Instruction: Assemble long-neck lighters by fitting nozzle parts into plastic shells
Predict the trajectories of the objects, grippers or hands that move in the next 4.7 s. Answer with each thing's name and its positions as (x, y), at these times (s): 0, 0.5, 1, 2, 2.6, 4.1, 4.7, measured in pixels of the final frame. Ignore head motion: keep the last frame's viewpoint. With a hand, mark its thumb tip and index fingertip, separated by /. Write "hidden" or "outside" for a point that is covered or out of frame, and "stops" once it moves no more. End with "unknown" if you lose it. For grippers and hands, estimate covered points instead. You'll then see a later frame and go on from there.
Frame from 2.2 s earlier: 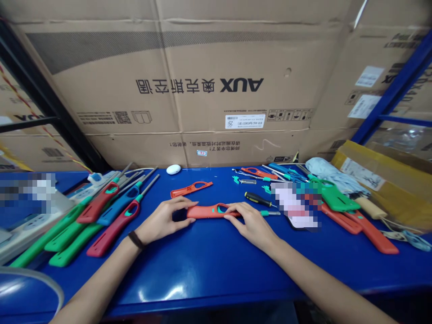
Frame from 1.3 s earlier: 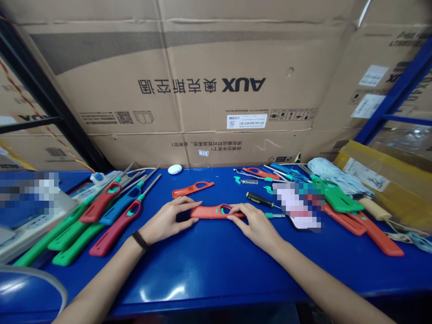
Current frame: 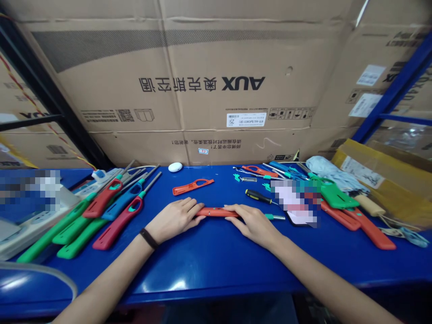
orange long-neck lighter: (219, 212) (219, 220) (218, 214) (220, 215) (213, 194) (211, 208) (208, 210)
left hand: (204, 217)/(204, 207) (210, 225)/(200, 222) (209, 222)/(199, 219) (216, 219)/(217, 218) (218, 192)/(221, 189) (223, 200)/(217, 215) (222, 202)/(216, 217)
right hand: (230, 219)/(223, 211) (227, 226)/(221, 218) (230, 216)/(226, 209) (226, 216)/(224, 213) (225, 167)/(223, 167) (214, 179)/(218, 194) (210, 190)/(226, 210)

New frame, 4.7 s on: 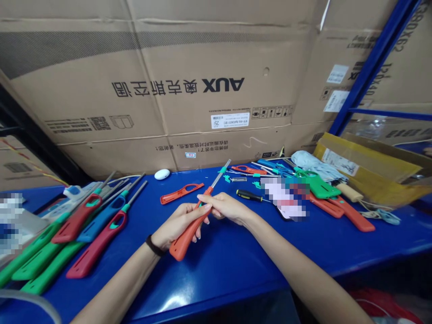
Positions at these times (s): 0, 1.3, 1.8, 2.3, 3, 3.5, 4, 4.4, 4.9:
orange long-neck lighter: (198, 216) (202, 211) (199, 206) (199, 210) (201, 217) (197, 198) (195, 203) (193, 215) (194, 212)
left hand: (212, 206)/(207, 222) (208, 202)/(204, 224) (207, 200)/(205, 220) (215, 206)/(208, 216) (206, 197)/(210, 198) (201, 202)/(199, 195) (201, 204)/(200, 200) (202, 194)/(210, 204) (200, 192)/(208, 207)
right hand: (198, 195)/(217, 214) (227, 165)/(217, 169) (212, 177)/(202, 182) (203, 185)/(199, 186) (200, 190)/(194, 191) (211, 181)/(204, 175) (208, 184)/(201, 181) (212, 179)/(206, 178) (212, 177)/(205, 179)

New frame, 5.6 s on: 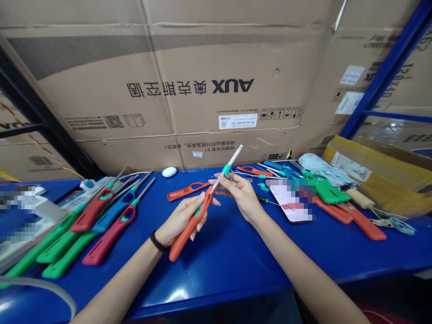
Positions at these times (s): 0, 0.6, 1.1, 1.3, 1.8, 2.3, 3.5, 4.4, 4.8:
black and yellow screwdriver: (262, 200) (262, 200) (262, 200) (262, 200) (262, 200) (262, 200) (262, 200) (249, 195) (249, 181)
left hand: (209, 194)/(219, 202) (209, 194)/(219, 202) (208, 197)/(218, 204) (210, 199)/(215, 207) (213, 199)/(213, 210) (214, 200)/(213, 214) (215, 202)/(209, 217) (195, 229)/(198, 213) (207, 172)/(208, 172)
right hand: (220, 178)/(215, 176) (220, 178)/(217, 178) (219, 178)/(220, 180) (219, 179)/(219, 181) (215, 179)/(214, 190) (208, 187)/(222, 203) (212, 190)/(211, 197) (246, 199)/(246, 189) (246, 183)/(245, 177)

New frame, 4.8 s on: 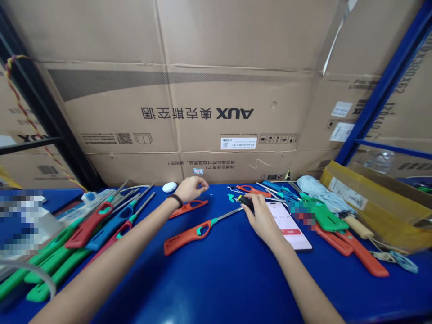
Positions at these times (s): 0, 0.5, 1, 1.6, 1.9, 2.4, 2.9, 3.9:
black and yellow screwdriver: (247, 202) (250, 197) (246, 201) (242, 204) (242, 204) (241, 205) (240, 202) (176, 194)
left hand: (207, 190)/(208, 190) (210, 190)/(210, 188) (182, 218)/(182, 224) (164, 241)/(167, 250) (162, 244)/(165, 252) (164, 242)/(166, 247) (164, 252)/(169, 242) (183, 240)/(187, 233)
right hand: (244, 205)/(244, 198) (246, 199)/(244, 193) (241, 203)/(240, 196) (238, 207)/(237, 200) (238, 207)/(237, 200) (238, 207)/(236, 201) (236, 205)/(235, 197) (179, 193)/(186, 185)

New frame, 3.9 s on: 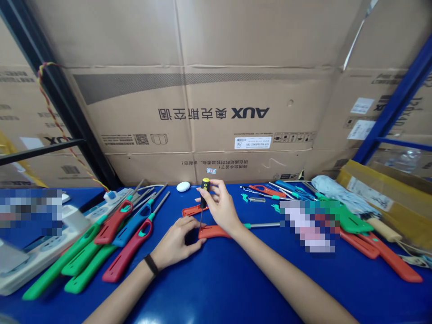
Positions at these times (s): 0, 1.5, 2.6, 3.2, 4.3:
orange long-neck lighter: (221, 231) (221, 232) (235, 230) stops
black and yellow screwdriver: (205, 193) (206, 193) (211, 203) (207, 199) (206, 203)
left hand: (203, 238)/(206, 231) (203, 238)/(205, 228) (210, 235)/(214, 220) stops
right hand: (201, 191)/(206, 184) (203, 194)/(207, 186) (202, 194)/(209, 190) (205, 191)/(202, 191) (205, 193)/(198, 198)

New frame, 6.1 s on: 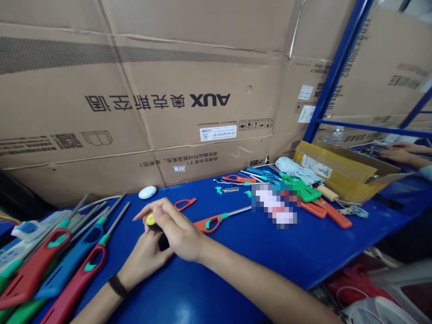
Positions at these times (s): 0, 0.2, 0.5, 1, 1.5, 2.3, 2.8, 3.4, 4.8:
orange long-neck lighter: (207, 225) (207, 223) (212, 222) (217, 228) (204, 236) hidden hidden (107, 252) (107, 252)
black and yellow screwdriver: (155, 225) (157, 219) (165, 223) (172, 219) (167, 214) (242, 178) (227, 204) (216, 256) (216, 256)
orange shell half: (180, 206) (180, 206) (180, 206) (180, 206) (180, 206) (180, 206) (180, 206) (173, 213) (185, 218)
orange shell half: (238, 178) (238, 178) (238, 178) (238, 178) (238, 178) (238, 178) (238, 178) (232, 178) (219, 226)
small green trigger piece: (219, 189) (219, 189) (219, 189) (219, 189) (219, 189) (219, 189) (219, 189) (219, 189) (206, 207)
left hand: (173, 237)/(180, 224) (173, 236)/(180, 218) (182, 236)/(183, 217) (187, 243)/(188, 223) (189, 245)/(189, 231) unknown
right hand: (146, 215)/(140, 226) (134, 224)/(149, 217) (135, 238)/(168, 206) (142, 208)/(159, 223) (149, 216)/(157, 210) (241, 160)/(256, 171) (227, 192)/(238, 195) (231, 178)/(231, 174) (212, 209)/(207, 201)

